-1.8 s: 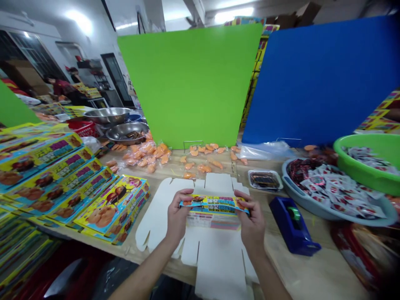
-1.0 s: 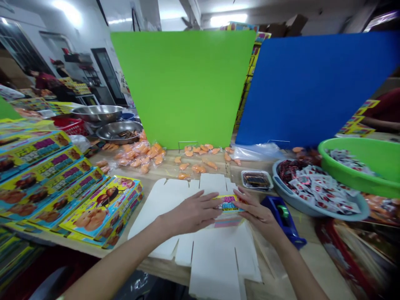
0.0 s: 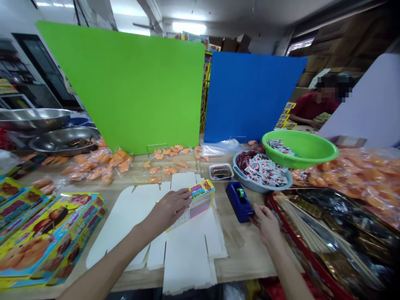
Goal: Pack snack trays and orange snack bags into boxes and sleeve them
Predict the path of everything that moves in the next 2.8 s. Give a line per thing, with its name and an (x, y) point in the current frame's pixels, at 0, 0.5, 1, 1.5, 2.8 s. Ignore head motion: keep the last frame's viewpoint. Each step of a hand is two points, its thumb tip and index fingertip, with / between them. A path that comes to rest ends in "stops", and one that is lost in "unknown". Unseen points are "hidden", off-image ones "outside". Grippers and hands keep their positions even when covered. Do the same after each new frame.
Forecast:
yellow and blue printed snack box: (196, 201) (194, 202) (195, 198) (197, 196) (29, 224)
yellow and blue snack box with white inside: (178, 235) (178, 235) (178, 235) (178, 235) (174, 224)
left hand: (186, 206)/(193, 204) (187, 206)/(193, 204) (189, 206)/(190, 209) (187, 212)/(190, 207) (118, 226)/(108, 223)
right hand: (254, 205)/(255, 210) (245, 219)/(246, 222) (197, 196)/(207, 190) (192, 206)/(202, 209) (219, 212)/(221, 204)

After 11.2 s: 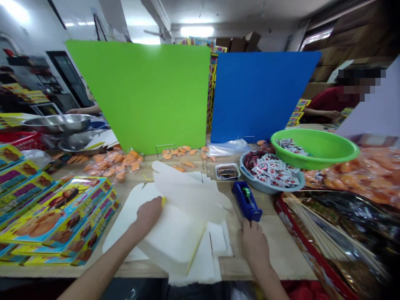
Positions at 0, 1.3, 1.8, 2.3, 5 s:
yellow and blue snack box with white inside: (184, 217) (180, 202) (182, 201) (182, 200) (206, 189)
wooden skewer in clear wrapper: hidden (170, 211) (176, 209) (178, 214) hidden
left hand: (161, 207)/(162, 205) (157, 209)/(159, 201) (175, 214)/(180, 213) (172, 218)/(183, 207) (143, 147)/(133, 143)
right hand: (242, 226)/(242, 221) (219, 171)/(220, 169) (226, 176)/(224, 169) unknown

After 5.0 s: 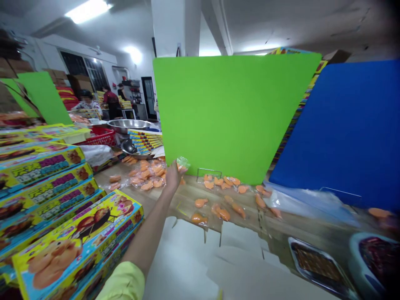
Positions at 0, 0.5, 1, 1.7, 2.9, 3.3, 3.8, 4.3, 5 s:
yellow and blue snack box with white inside: (269, 282) (269, 282) outside outside outside outside outside outside outside
clear bags of orange snacks: (181, 169) (194, 199) (146, 237) outside outside stops
left hand: (185, 168)/(177, 160) (199, 204)/(202, 191) (158, 228)/(157, 207) outside outside/(234, 294) outside outside outside unknown

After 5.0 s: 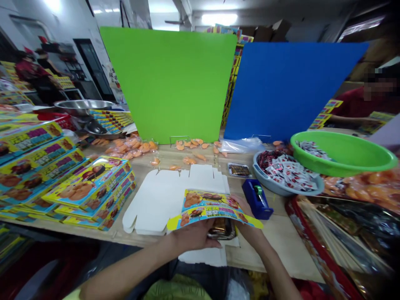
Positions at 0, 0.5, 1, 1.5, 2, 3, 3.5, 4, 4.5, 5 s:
yellow and blue snack box with white inside: (209, 214) (209, 213) (205, 212) (207, 214) (202, 224) (198, 198) stops
left hand: (221, 251)/(220, 216) (205, 257)/(211, 240) (171, 225)/(166, 194) (176, 222)/(190, 205) (171, 238)/(185, 225) (181, 200)/(179, 190) (182, 203)/(180, 191) (167, 177)/(157, 189) (168, 182)/(163, 196) (170, 191)/(171, 185)
right hand: (231, 210)/(229, 197) (230, 216)/(229, 202) (232, 221)/(230, 201) (228, 235)/(227, 211) (227, 238)/(220, 227) (229, 177)/(227, 188) (226, 193)/(220, 185) (220, 199)/(219, 186) (220, 199)/(219, 187) (218, 194)/(221, 188)

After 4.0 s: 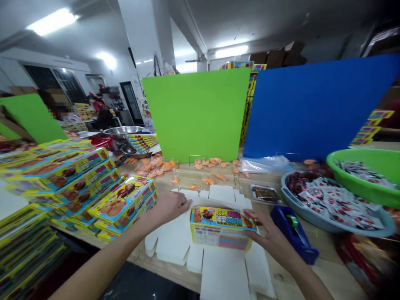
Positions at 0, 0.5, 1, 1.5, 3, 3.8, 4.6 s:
yellow and blue snack box with white inside: (222, 226) (222, 227) (221, 227) (220, 228) (231, 231) (238, 232) (238, 234)
left hand: (189, 199)/(180, 211) (190, 205)/(184, 220) (192, 215)/(192, 208) (197, 216)/(197, 215) (208, 243)/(224, 234) (225, 237)/(237, 240) (226, 238)/(238, 239)
right hand: (246, 229)/(244, 213) (246, 229)/(243, 214) (243, 223)/(246, 215) (245, 221)/(245, 217) (256, 215)/(257, 202) (305, 228)/(304, 228) (310, 256)/(312, 264)

